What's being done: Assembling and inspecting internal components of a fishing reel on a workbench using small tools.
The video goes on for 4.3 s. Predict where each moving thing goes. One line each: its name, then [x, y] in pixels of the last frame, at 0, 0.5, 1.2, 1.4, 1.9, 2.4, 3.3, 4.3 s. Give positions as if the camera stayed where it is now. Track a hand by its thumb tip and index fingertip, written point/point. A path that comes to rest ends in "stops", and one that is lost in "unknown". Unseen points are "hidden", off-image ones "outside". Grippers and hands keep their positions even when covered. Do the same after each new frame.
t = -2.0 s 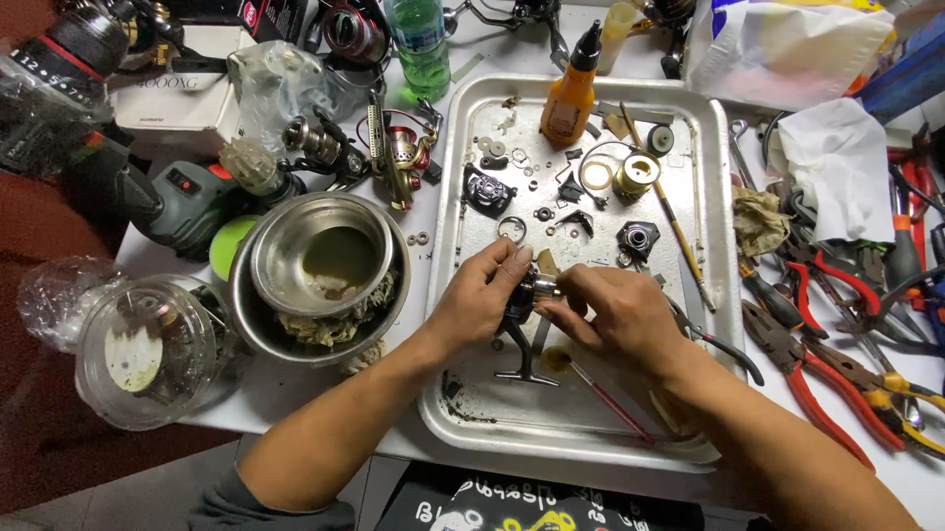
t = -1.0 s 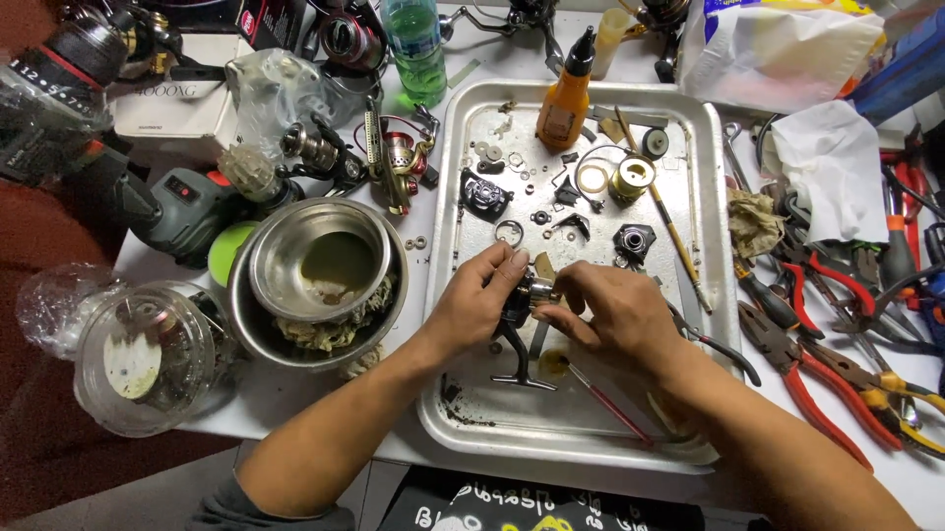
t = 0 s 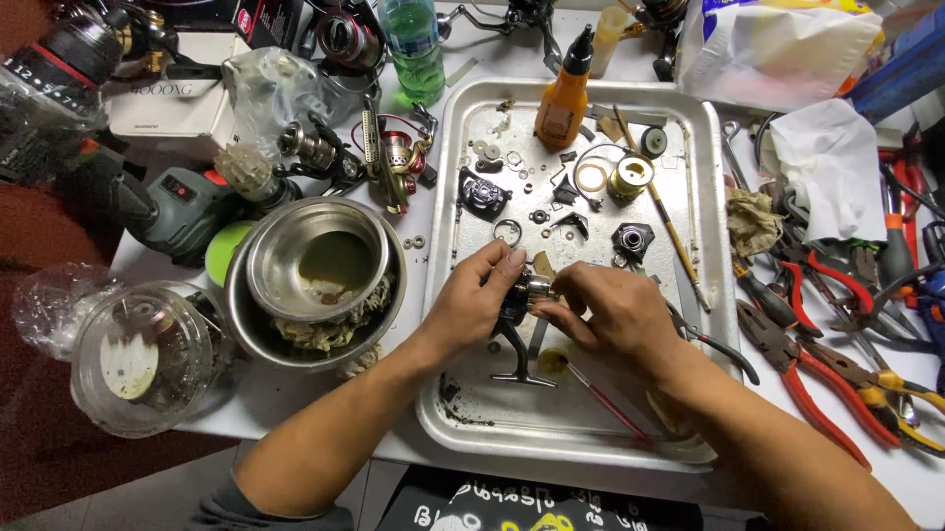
black fishing reel body with chrome cylinder: [517, 304] [512, 302] [347, 214] [350, 204] [343, 202] [335, 204] [388, 216] [435, 230]
black oval reel side cover: [483, 195] [483, 195] [483, 195] [483, 195] [484, 192] [494, 176] [488, 192] [488, 192]
left hand: [520, 250]/[520, 283] [514, 248]/[515, 281] [287, 186]/[323, 160] [294, 182]/[325, 160] [287, 181]/[312, 167] [275, 182]/[307, 166] [338, 194]/[368, 177] [396, 209]/[413, 191]
right hand: [542, 306]/[558, 299] [543, 309]/[561, 309] [569, 187]/[581, 179] [556, 186]/[560, 176] [496, 202]/[524, 183] [518, 171]/[522, 162] [610, 218]/[625, 214] [635, 244]/[638, 211]

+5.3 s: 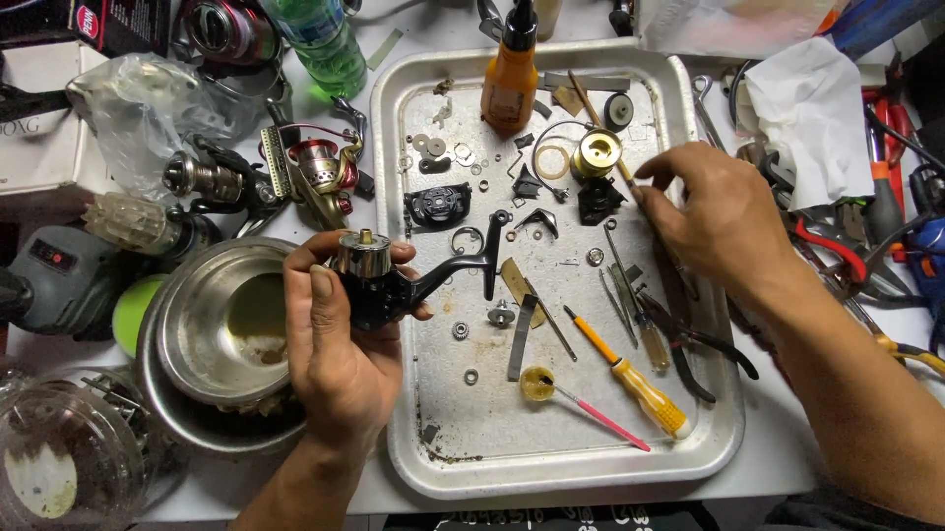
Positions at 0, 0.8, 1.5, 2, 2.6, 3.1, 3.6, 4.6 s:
black fishing reel body with chrome cylinder: [378, 289] [442, 331] [473, 410] [471, 409] [450, 408] [445, 406] [453, 409] [444, 399]
left hand: [321, 275]/[342, 240] [411, 295]/[448, 290] [518, 350]/[499, 322] [509, 347]/[490, 307] [477, 330]/[453, 283] [471, 332]/[453, 281] [481, 335]/[460, 285] [471, 331]/[452, 280]
right hand: [638, 195]/[642, 174] [612, 238]/[627, 216] [541, 338]/[535, 327] [521, 347]/[518, 333] [538, 383]/[510, 294] [556, 365]/[530, 294] [528, 388]/[496, 308] [536, 392]/[502, 302]

